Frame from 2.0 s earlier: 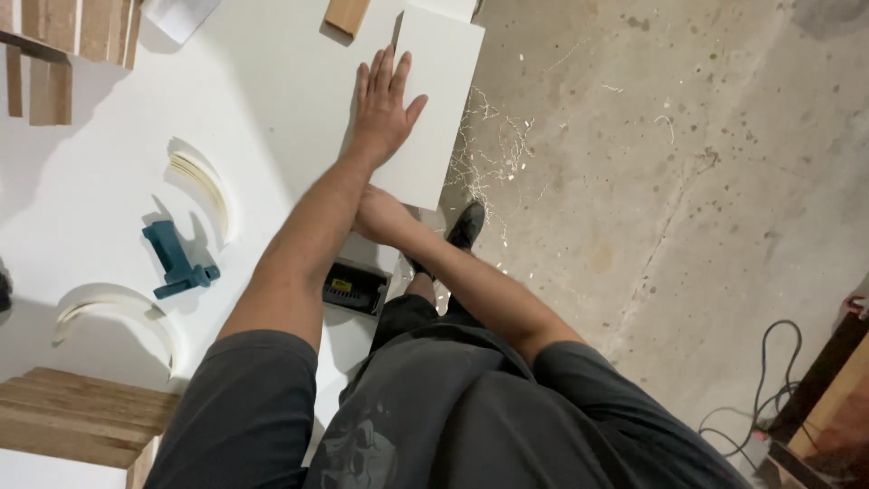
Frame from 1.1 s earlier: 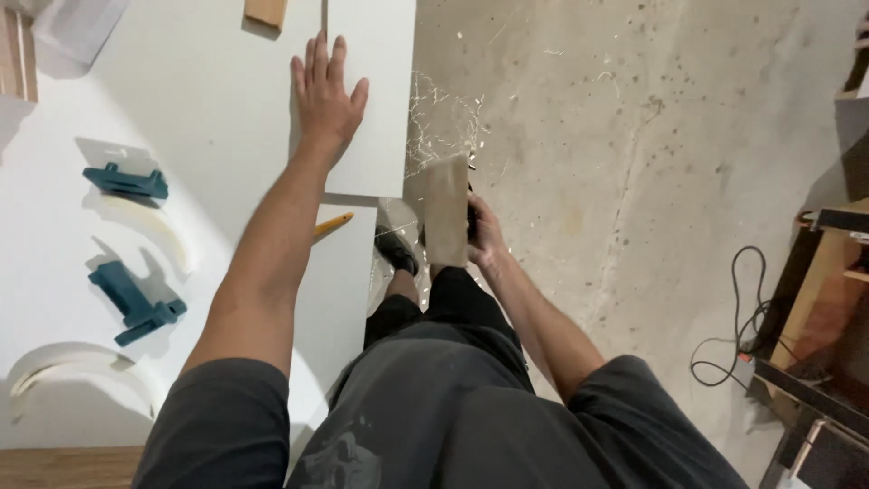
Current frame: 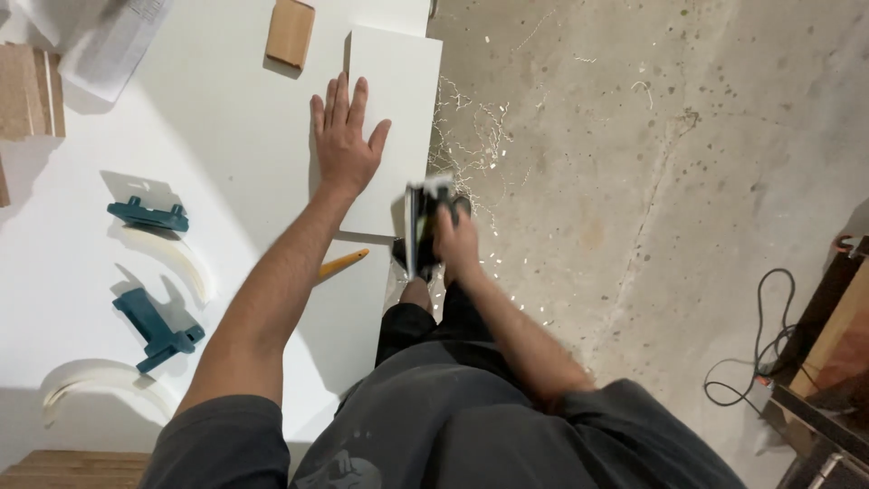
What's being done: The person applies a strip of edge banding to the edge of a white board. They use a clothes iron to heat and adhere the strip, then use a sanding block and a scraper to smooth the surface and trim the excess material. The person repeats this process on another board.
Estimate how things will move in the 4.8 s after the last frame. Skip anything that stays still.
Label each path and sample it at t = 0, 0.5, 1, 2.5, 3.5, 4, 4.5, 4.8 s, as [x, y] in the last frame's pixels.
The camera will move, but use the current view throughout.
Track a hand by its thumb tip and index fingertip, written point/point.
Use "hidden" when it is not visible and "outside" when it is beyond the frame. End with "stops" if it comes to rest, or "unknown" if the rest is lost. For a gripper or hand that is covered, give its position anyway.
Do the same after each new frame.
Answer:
black hand sander: [426, 228] [427, 204] [431, 129] [344, 324] stops
yellow scraper: [337, 265] [337, 265] [337, 265] [337, 265] [408, 275] stops
right hand: [442, 209]/[442, 222] [444, 175]/[440, 188] [451, 98]/[446, 123] [306, 353]/[314, 330] [409, 264]/[403, 268] [409, 262]/[400, 261] stops

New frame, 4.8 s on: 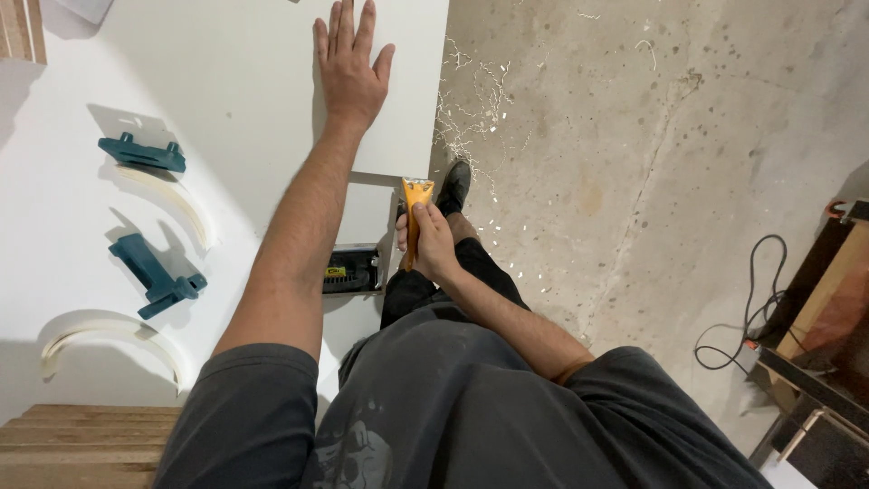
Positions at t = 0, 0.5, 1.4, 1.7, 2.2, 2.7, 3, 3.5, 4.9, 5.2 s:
black hand sander: [341, 269] [341, 269] [341, 269] [341, 269] [341, 269] [341, 269] [341, 269] [341, 269] [438, 133] [439, 74]
yellow scraper: [417, 213] [417, 204] [441, 99] [452, 42] [459, 3] outside outside [438, 223] [341, 217] [341, 217]
right hand: [418, 203]/[408, 203] [420, 192]/[411, 198] [441, 82]/[429, 87] [449, 21]/[439, 30] outside outside outside [423, 230]/[429, 218] [454, 113]/[449, 115] [461, 41]/[460, 58]

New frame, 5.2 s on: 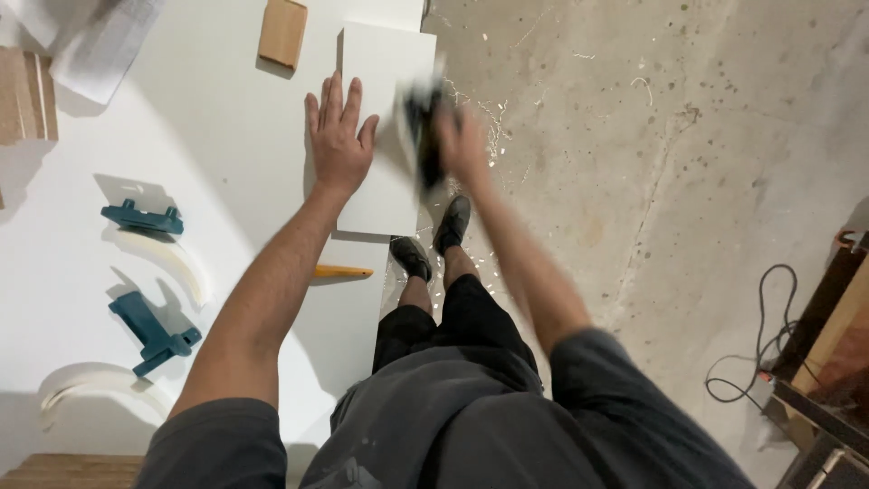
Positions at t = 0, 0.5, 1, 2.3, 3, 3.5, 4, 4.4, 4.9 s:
black hand sander: [426, 136] [418, 172] [411, 204] [419, 91] [421, 145] [425, 89] [358, 333] [331, 330] [331, 330]
left hand: [374, 115]/[357, 81] [361, 111]/[353, 81] [352, 113]/[351, 85] [341, 111]/[346, 85] [343, 110]/[346, 84] [344, 113]/[346, 87] [340, 110]/[345, 83] [341, 111]/[343, 84] [334, 113]/[337, 88]
right hand: [444, 112]/[445, 124] [428, 149]/[430, 143] [418, 191]/[426, 196] [426, 59]/[440, 58] [425, 140]/[429, 130] [421, 100]/[429, 105] [342, 353]/[356, 340] [367, 252]/[343, 229] unknown

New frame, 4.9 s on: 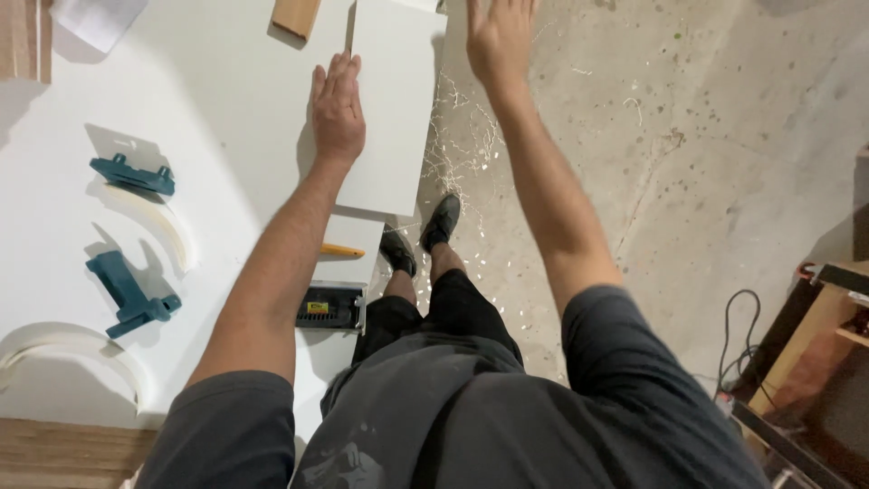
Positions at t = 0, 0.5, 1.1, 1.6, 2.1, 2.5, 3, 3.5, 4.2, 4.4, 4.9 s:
white rectangular board: [388, 109] [388, 109] [399, 113] [415, 181] [430, 234] [448, 186] [403, 129] [394, 125] stops
black hand sander: [323, 307] [323, 307] [323, 307] [323, 307] [323, 307] [323, 307] [323, 307] [329, 309] [418, 235] [424, 214] [417, 215]
left hand: [352, 83]/[358, 58] [353, 81]/[358, 57] [382, 101]/[357, 55] [407, 188]/[369, 137] [419, 249]/[381, 192] [439, 226]/[442, 225] [397, 123]/[379, 78] [401, 129]/[377, 79] [404, 120]/[375, 73] [394, 114]/[373, 74] [387, 112]/[374, 76]

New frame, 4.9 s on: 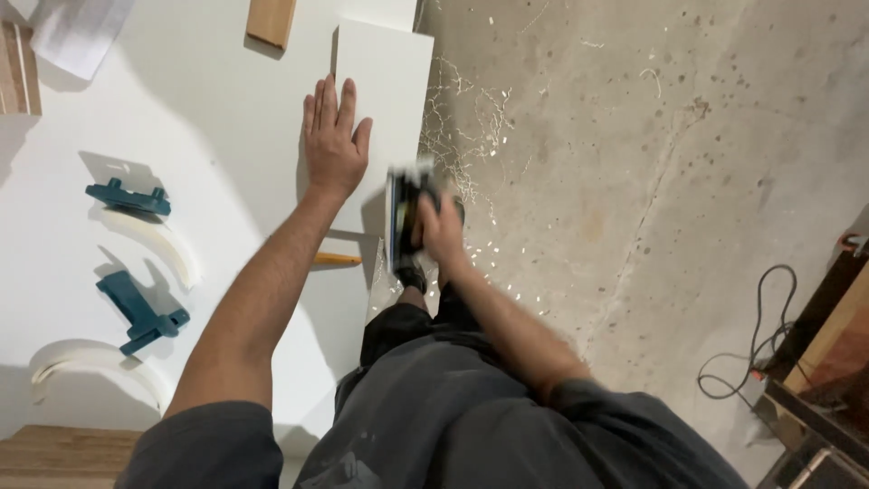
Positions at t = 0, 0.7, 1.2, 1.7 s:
black hand sander: [410, 217] [426, 82] [408, 151] [398, 210]
right hand: [424, 189]/[426, 189] [442, 67]/[439, 82] [424, 125]/[425, 123] [410, 172]/[414, 172]

